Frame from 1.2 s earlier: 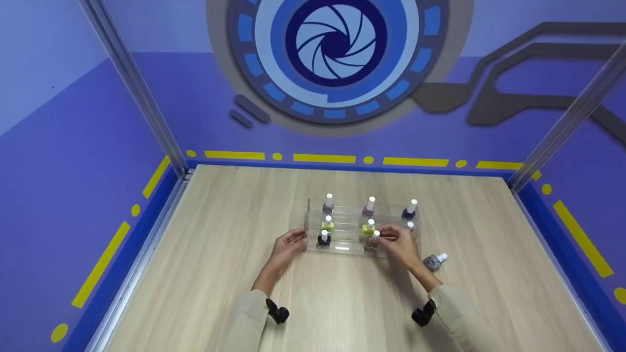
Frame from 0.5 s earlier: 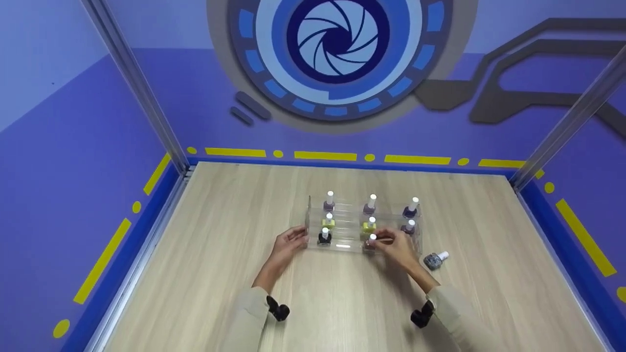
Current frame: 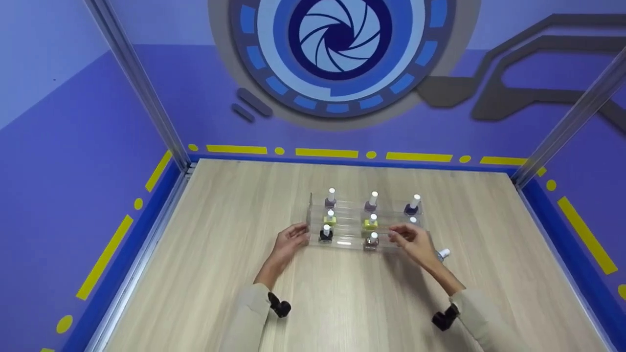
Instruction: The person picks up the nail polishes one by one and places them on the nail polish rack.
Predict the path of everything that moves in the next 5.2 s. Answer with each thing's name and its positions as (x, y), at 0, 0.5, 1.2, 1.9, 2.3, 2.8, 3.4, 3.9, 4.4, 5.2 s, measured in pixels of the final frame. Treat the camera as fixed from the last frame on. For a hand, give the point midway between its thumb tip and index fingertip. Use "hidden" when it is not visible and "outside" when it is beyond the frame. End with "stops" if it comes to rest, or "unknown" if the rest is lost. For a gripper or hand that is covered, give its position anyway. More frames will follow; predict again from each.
gray glitter nail polish bottle with white cap: (440, 256) (440, 256) (436, 258) (443, 255) (443, 246) (441, 237) (425, 235) (415, 238) (412, 241) (409, 245)
right hand: (394, 236) (443, 233) (444, 259) (445, 252) (448, 241) (446, 235) (429, 232) (420, 238) (418, 241) (415, 244)

